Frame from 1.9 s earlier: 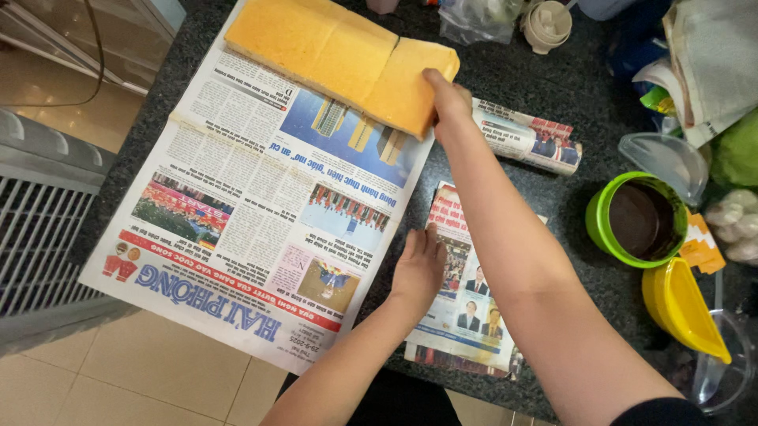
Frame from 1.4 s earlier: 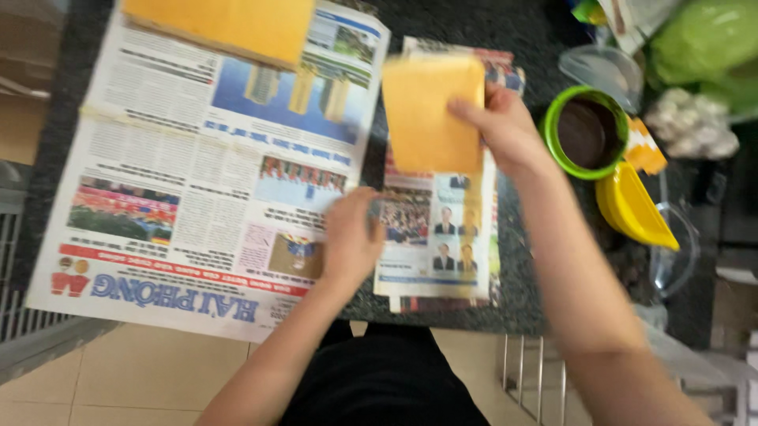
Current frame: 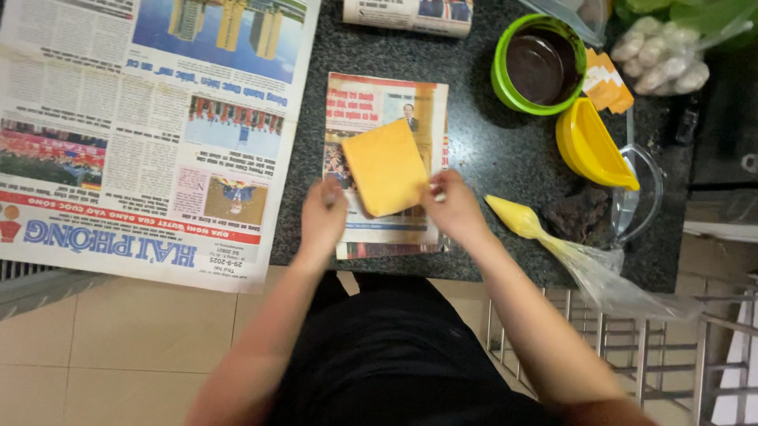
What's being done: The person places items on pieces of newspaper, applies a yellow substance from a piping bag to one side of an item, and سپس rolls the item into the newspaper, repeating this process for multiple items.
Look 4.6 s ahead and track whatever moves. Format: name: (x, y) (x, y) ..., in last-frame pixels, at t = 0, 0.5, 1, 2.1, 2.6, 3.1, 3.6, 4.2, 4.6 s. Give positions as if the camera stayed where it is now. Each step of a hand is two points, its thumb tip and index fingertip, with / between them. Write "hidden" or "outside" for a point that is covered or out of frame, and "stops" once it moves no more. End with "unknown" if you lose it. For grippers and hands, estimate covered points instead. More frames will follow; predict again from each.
piping bag of yellow cream: (545, 237) (545, 237) (545, 237) (484, 163) (458, 140) (424, 150) (449, 170) (480, 196) (424, 182)
left hand: (341, 193)/(333, 179) (354, 152)/(340, 143) (350, 152)/(340, 138) (328, 179)/(336, 118) (325, 176)/(333, 121) (323, 176)/(331, 120) (324, 174)/(328, 107) stops
right hand: (418, 190)/(428, 180) (423, 179)/(435, 173) (512, 221)/(508, 231) (502, 138)/(464, 157) (467, 120)/(426, 133) (433, 128)/(397, 148) (459, 149)/(424, 164) (498, 177)/(459, 189) (431, 161)/(398, 182)

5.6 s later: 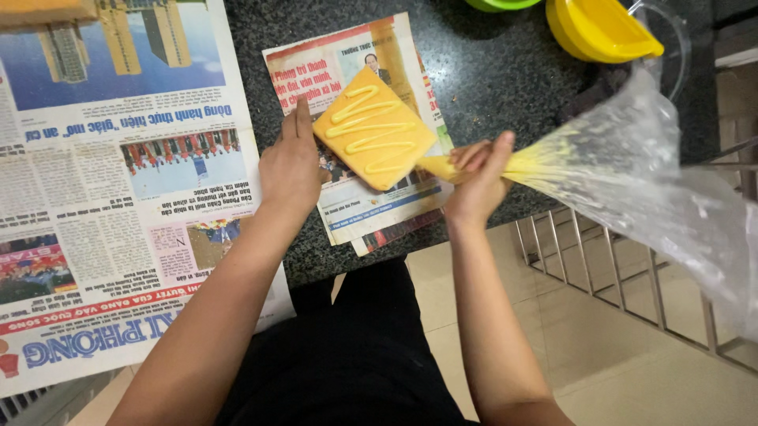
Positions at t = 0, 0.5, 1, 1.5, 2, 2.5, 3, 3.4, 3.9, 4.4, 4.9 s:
piping bag of yellow cream: (512, 167) (692, 188) stops
small newspaper sheet with red headline: (355, 127) (355, 127) (369, 128) (377, 127) (377, 123) (369, 121) (369, 121) (369, 123) (368, 125) (372, 121) (373, 118)
left hand: (326, 178)/(297, 97) (377, 237)/(376, 213) (382, 241)/(380, 217) (375, 227)/(375, 220) (370, 220)/(367, 213) (361, 221)/(340, 208) (366, 229)/(381, 201) (384, 241)/(387, 204) (389, 244)/(388, 209) (386, 226)/(381, 208) (385, 228)/(381, 213)
right hand: (509, 139)/(479, 167) (550, 141)/(551, 134) (445, 224)/(446, 197) (426, 236)/(435, 202) (466, 197)/(465, 191) (454, 186)/(463, 185) (450, 180)/(465, 181) (450, 181)/(465, 183) (421, 247)/(407, 209) (447, 215)/(446, 202) (422, 211)/(422, 200)

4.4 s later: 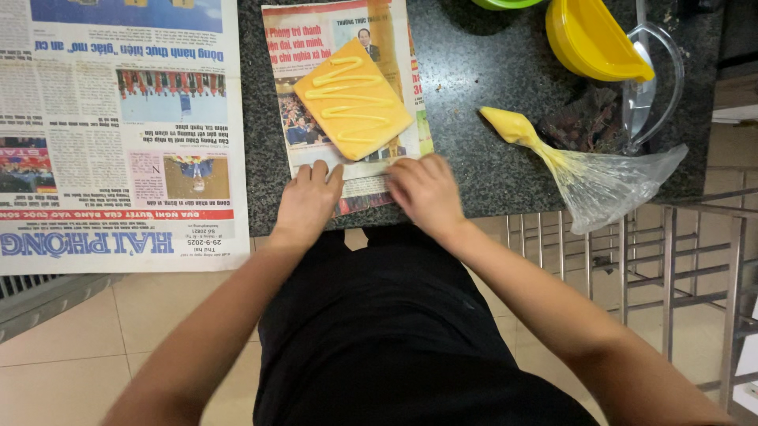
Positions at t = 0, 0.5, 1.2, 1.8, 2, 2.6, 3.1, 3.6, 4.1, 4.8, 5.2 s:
square yellow sponge cake slice: (353, 99) (353, 99) (353, 99) (353, 99) (349, 94) (347, 94) (346, 92) (346, 94) (356, 125) (352, 127) (345, 125)
small newspaper sheet with red headline: (345, 90) (345, 86) (346, 85) (342, 83) (339, 79) (334, 75) (334, 69) (332, 76) (342, 110) (339, 109) (335, 106)
green bowl of chocolate: (509, 4) (509, 4) (509, 4) (509, 4) (509, 4) (509, 4) (509, 4) outside outside (345, 15) (345, 15)
left hand: (335, 188)/(333, 169) (334, 191)/(333, 174) (363, 200)/(365, 182) (352, 192)/(355, 174) (343, 167)/(336, 150) (337, 146)/(335, 137) (335, 145)/(334, 135) (332, 157)/(333, 150) (336, 188)/(341, 177) (341, 178)/(336, 173) (339, 170)/(330, 163)
right hand: (392, 186)/(391, 172) (368, 177)/(368, 164) (371, 160)/(371, 150) (368, 151)/(367, 145) (370, 154)/(368, 147) (365, 142)/(372, 137) (506, 10)/(504, 27) (474, 1)/outside (409, 20)/outside (417, 47)/(416, 55) (371, 173)/(380, 168)

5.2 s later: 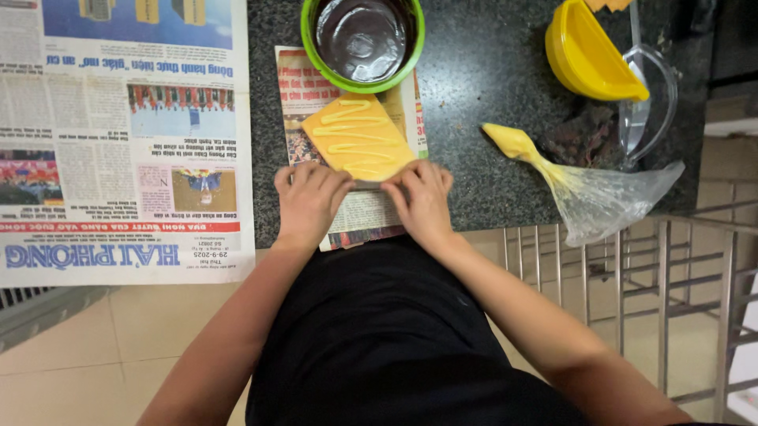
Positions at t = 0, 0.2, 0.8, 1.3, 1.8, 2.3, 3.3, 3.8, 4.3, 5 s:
square yellow sponge cake slice: (356, 138) (354, 132) (349, 111) (350, 101) (351, 91) (353, 79) hidden hidden hidden hidden
small newspaper sheet with red headline: (349, 123) (347, 123) (349, 139) (351, 115) (358, 115) (349, 113) (345, 81) (345, 82) (349, 84) (350, 77)
green bowl of chocolate: (362, 35) (362, 35) (362, 35) (362, 35) (363, 24) outside outside outside outside outside
left hand: (351, 184)/(343, 178) (349, 171)/(336, 167) (340, 136)/(328, 132) (341, 98)/(330, 94) (343, 103)/(331, 94) (344, 94)/(333, 87) (370, 124)/(373, 87) (372, 125)/(369, 74) (379, 126)/(365, 64) (378, 128)/(365, 62)
right hand: (383, 188)/(392, 183) (381, 171)/(390, 169) (369, 132)/(380, 125) (369, 96)/(381, 92) (405, 51)/(400, 72) (363, 95)/(371, 87) (365, 68)/(376, 69) (368, 58)/(382, 57) (386, 46)/(396, 35) (492, 35)/(477, 43)

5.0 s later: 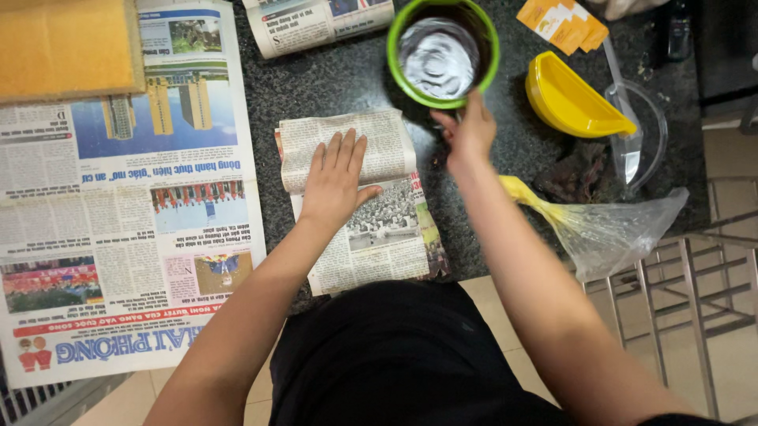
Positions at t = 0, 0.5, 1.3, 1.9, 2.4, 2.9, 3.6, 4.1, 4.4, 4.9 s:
green bowl of chocolate: (443, 51) (462, 45) stops
left hand: (380, 192)/(360, 136) (357, 178)/(350, 122) (362, 185)/(349, 142) (363, 179)/(349, 145) (362, 185)/(343, 142) (357, 150)/(340, 105) (338, 120)/(331, 112) (323, 120)/(305, 120) (365, 153)/(327, 129) (357, 169)/(318, 137)
right hand: (475, 92)/(462, 98) (372, 184)/(361, 135) (374, 180)/(363, 139) (370, 180)/(365, 141) (371, 177)/(365, 135) (369, 159)/(362, 113) (375, 161)/(364, 132) (375, 160)/(364, 128) (374, 165)/(362, 124) (374, 164)/(376, 120)

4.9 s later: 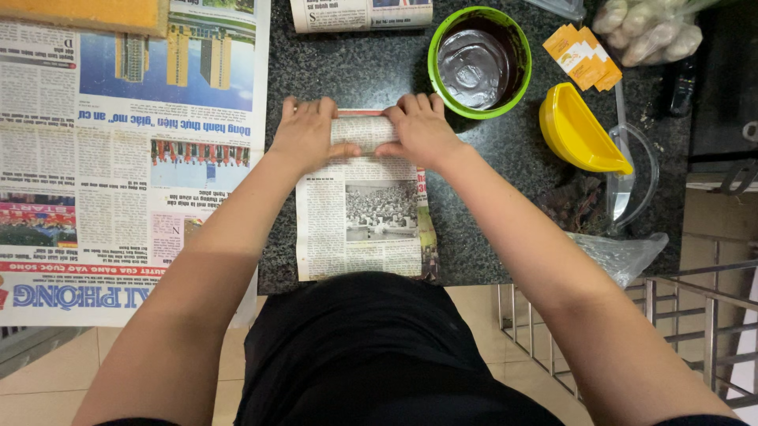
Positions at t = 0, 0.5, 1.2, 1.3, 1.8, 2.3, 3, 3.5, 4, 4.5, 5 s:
square yellow sponge cake slice: hidden hidden hidden hidden (377, 112) (348, 59) hidden hidden hidden hidden hidden
small newspaper sheet with red headline: (360, 133) (358, 119) (356, 122) (356, 119) (357, 117) (322, 67) (381, 19) (370, 28) (367, 32) (381, 30) (381, 30)
green bowl of chocolate: (478, 63) (478, 63) (478, 63) (478, 63) (478, 63) (478, 63) (478, 63) (481, 60) (523, 34) (536, 29) (536, 29)
stack of cut newspaper sheets: (361, 196) (361, 196) (361, 196) (361, 196) (361, 196) (361, 196) (361, 196) (361, 196) (361, 196) (369, 181) (370, 177)
left hand: (361, 156)/(328, 119) (357, 134)/(332, 109) (350, 136)/(349, 108) (347, 138)/(348, 108) (337, 157)/(352, 109) (309, 115)/(310, 62) (369, 40)/(382, 0) (369, 49)/(394, 20) (356, 74)/(385, 24) (331, 196)/(298, 167) (336, 206)/(309, 180)
right hand: (379, 156)/(387, 113) (364, 141)/(381, 124) (368, 110)/(376, 109) (366, 117)/(373, 113) (342, 143)/(365, 92) (354, 155)/(383, 110) (382, 152)/(394, 125) (475, 94)/(457, 90) (503, 90)/(493, 85) (435, 186)/(444, 170) (436, 200)/(432, 179)

